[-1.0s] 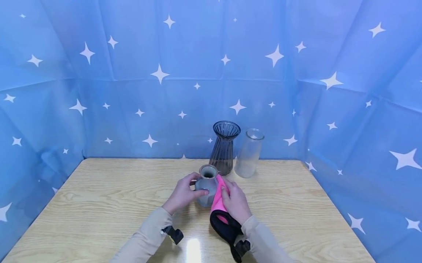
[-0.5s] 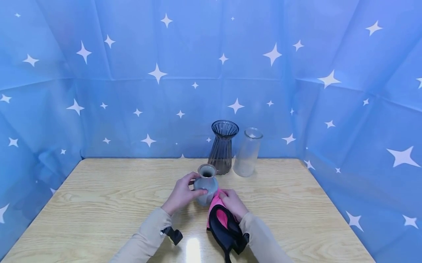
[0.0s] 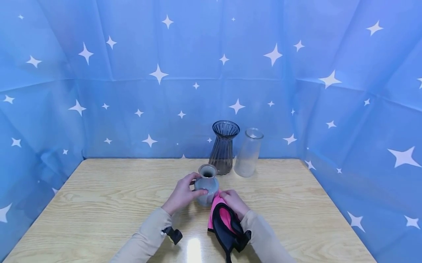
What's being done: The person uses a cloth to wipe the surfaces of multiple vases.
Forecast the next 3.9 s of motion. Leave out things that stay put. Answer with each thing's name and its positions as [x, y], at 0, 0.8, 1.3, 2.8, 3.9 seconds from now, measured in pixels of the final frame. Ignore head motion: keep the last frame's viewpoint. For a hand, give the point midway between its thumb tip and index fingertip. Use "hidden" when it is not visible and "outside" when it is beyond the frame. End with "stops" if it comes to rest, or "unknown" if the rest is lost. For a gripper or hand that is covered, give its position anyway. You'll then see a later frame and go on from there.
pink cloth with black trim: [224, 222] [226, 208] [224, 198] [224, 200] [225, 217]
right hand: [224, 198] [225, 178] [222, 169] [219, 171] [224, 190]

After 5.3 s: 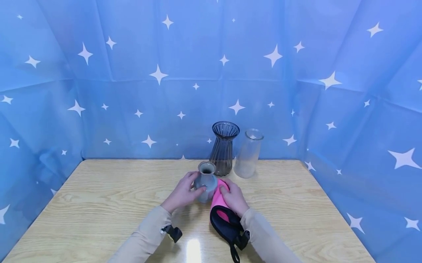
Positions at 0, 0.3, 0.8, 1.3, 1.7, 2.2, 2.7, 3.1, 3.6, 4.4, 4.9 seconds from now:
pink cloth with black trim: [224, 215] [226, 206] [221, 198] [224, 190] [221, 197] [228, 206] [223, 214] [223, 220] [224, 222] [223, 205] [225, 193]
right hand: [224, 182] [223, 177] [221, 168] [228, 163] [222, 167] [224, 177] [228, 183] [224, 191] [224, 197] [225, 175] [227, 164]

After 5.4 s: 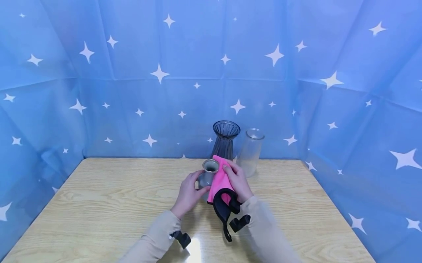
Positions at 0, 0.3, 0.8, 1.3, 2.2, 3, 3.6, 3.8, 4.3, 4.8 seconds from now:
pink cloth with black trim: [222, 188] [221, 191] [228, 201] [229, 209] [227, 217] [232, 201] [228, 193] [227, 188] [221, 193] [227, 204]
right hand: [228, 162] [225, 164] [224, 173] [227, 180] [224, 189] [225, 172] [229, 161] [231, 159] [225, 161] [223, 173]

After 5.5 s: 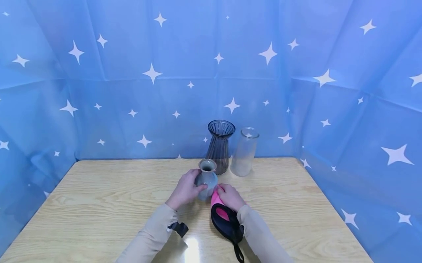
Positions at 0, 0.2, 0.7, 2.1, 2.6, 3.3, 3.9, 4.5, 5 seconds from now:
pink cloth with black trim: [224, 217] [224, 217] [224, 217] [225, 187] [217, 195] [224, 208] [222, 213] [222, 211] [225, 200]
right hand: [221, 188] [220, 190] [222, 184] [229, 158] [220, 164] [224, 178] [221, 185] [223, 180] [218, 169]

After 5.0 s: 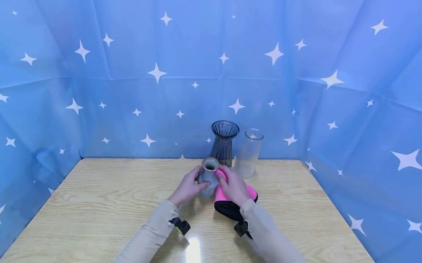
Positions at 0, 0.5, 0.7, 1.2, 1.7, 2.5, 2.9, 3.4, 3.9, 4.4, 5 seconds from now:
small blue-gray ceramic vase: [208, 178] [209, 178] [208, 178] [207, 178] [208, 179] [210, 179] [210, 179] [209, 179] [206, 172] [200, 165] [193, 155]
pink cloth with black trim: [228, 202] [224, 194] [224, 189] [221, 198] [226, 205] [222, 215] [222, 216] [227, 219] [231, 216] [241, 211] [250, 218]
left hand: [214, 176] [214, 175] [210, 174] [211, 179] [212, 179] [213, 179] [212, 179] [212, 179] [209, 172] [202, 164] [195, 155]
right hand: [222, 171] [225, 163] [228, 160] [223, 164] [224, 173] [226, 184] [224, 186] [224, 193] [223, 186] [232, 180] [240, 188]

